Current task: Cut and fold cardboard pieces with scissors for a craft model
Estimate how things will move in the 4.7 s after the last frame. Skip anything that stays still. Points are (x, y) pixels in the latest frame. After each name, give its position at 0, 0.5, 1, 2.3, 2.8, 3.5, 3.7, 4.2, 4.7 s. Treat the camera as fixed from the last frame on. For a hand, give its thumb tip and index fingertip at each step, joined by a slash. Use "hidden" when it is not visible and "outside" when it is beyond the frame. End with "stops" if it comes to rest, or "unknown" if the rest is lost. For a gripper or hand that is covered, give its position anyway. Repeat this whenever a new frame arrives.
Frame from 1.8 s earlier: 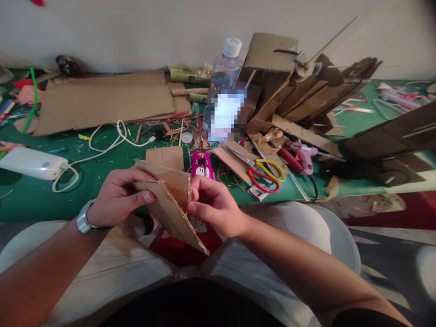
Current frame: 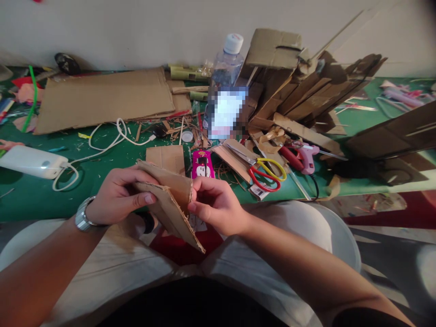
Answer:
small creased cardboard piece: (172, 182) (176, 188) (170, 179) (173, 182) (171, 179) (170, 179) (169, 179) (167, 183) (163, 185)
long folded cardboard piece: (170, 214) (170, 219) (167, 213) (169, 214) (168, 212) (168, 213) (167, 215) (164, 224) (159, 229)
left hand: (159, 198)/(159, 190) (160, 204)/(162, 195) (157, 194)/(154, 188) (160, 197)/(158, 190) (157, 192)/(155, 187) (155, 192)/(153, 186) (154, 192)/(153, 187) (148, 199)/(147, 192) (140, 202)/(141, 194)
right hand: (181, 214)/(194, 204) (189, 210)/(199, 209) (199, 198)/(203, 212) (186, 203)/(198, 205) (193, 201)/(196, 195) (190, 208)/(199, 203) (194, 201)/(196, 199) (196, 200)/(192, 201) (187, 206)/(193, 207)

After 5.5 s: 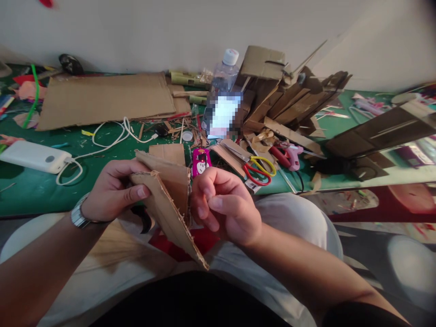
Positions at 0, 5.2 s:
right hand: (203, 200)/(210, 197) (188, 198)/(204, 201)

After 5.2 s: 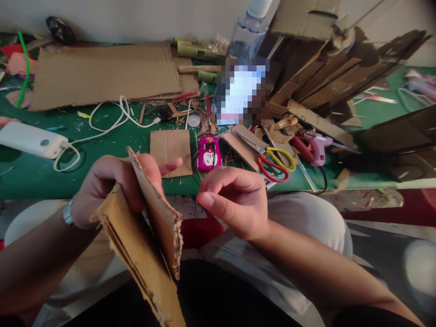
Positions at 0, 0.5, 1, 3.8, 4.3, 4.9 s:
small creased cardboard piece: hidden hidden (183, 173) (176, 185) (171, 160) (168, 163)
long folded cardboard piece: hidden hidden hidden (163, 243) (156, 260) (147, 283)
right hand: (191, 204)/(211, 206) (210, 188)/(198, 188) (195, 195)/(200, 187) (215, 195)/(221, 198) (218, 182)/(214, 194) (194, 204)/(191, 210)

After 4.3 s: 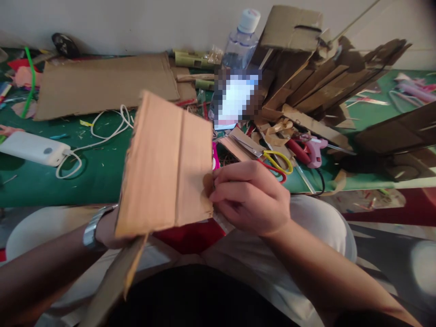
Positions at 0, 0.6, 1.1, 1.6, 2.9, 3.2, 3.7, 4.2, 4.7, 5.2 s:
small creased cardboard piece: (169, 165) (166, 168) (164, 162) (171, 170) (175, 173) (174, 173) (175, 174) (175, 173) (172, 170) (171, 170)
long folded cardboard piece: (156, 263) (146, 287) (143, 281) (126, 284) (116, 281) (113, 279) (112, 279) (112, 279) (113, 281) (116, 279)
right hand: (214, 185)/(211, 198) (192, 208)/(189, 214) (182, 208)/(185, 207) (186, 205)/(185, 213) (189, 203)/(184, 212) (178, 208)/(185, 208) (187, 206)/(184, 212) (179, 213)/(181, 209) (185, 204)/(191, 208) (180, 212)/(177, 203)

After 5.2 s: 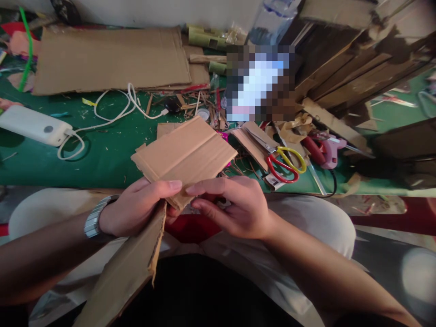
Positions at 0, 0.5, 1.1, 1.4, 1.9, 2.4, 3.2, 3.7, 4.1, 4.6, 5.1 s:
long folded cardboard piece: (125, 272) (122, 273) (125, 272) (123, 272) (116, 270) (126, 270) (111, 266) (74, 253) (73, 253) (77, 256) (71, 253)
left hand: (190, 183)/(168, 211) (192, 186)/(169, 211) (192, 183)/(166, 205) (193, 182)/(166, 209) (188, 181)/(162, 209) (193, 181)/(168, 211) (184, 181)/(159, 213) (181, 178)/(150, 207) (181, 182)/(153, 208) (185, 185)/(154, 212) (181, 177)/(150, 204)
right hand: (192, 206)/(190, 196) (202, 192)/(204, 195) (208, 186)/(205, 164) (217, 170)/(212, 168) (215, 173)/(212, 171) (201, 198)/(195, 187) (206, 187)/(202, 184) (210, 183)/(209, 182) (217, 181)/(215, 184) (212, 185)/(208, 187) (225, 188)/(222, 186)

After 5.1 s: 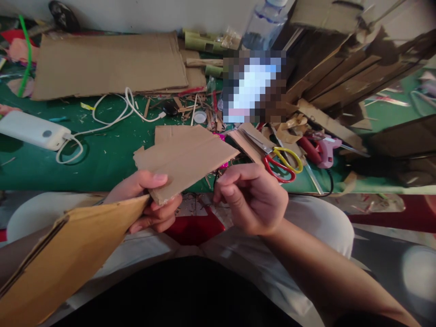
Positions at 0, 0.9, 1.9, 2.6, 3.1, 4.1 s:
small creased cardboard piece: (183, 163) (185, 163) (187, 168) (188, 167) (187, 171) (192, 174)
long folded cardboard piece: (68, 254) (72, 255) (104, 271) (97, 266) (75, 261) (76, 261)
left hand: (177, 178)/(148, 205) (177, 179)/(149, 208) (195, 184)/(167, 209) (186, 181)/(163, 209) (185, 187)/(159, 218) (178, 187)/(163, 229)
right hand: (220, 188)/(218, 187) (227, 175)/(225, 177) (191, 209)/(188, 213) (192, 209)/(188, 206) (200, 203)/(196, 207) (208, 199)/(210, 204)

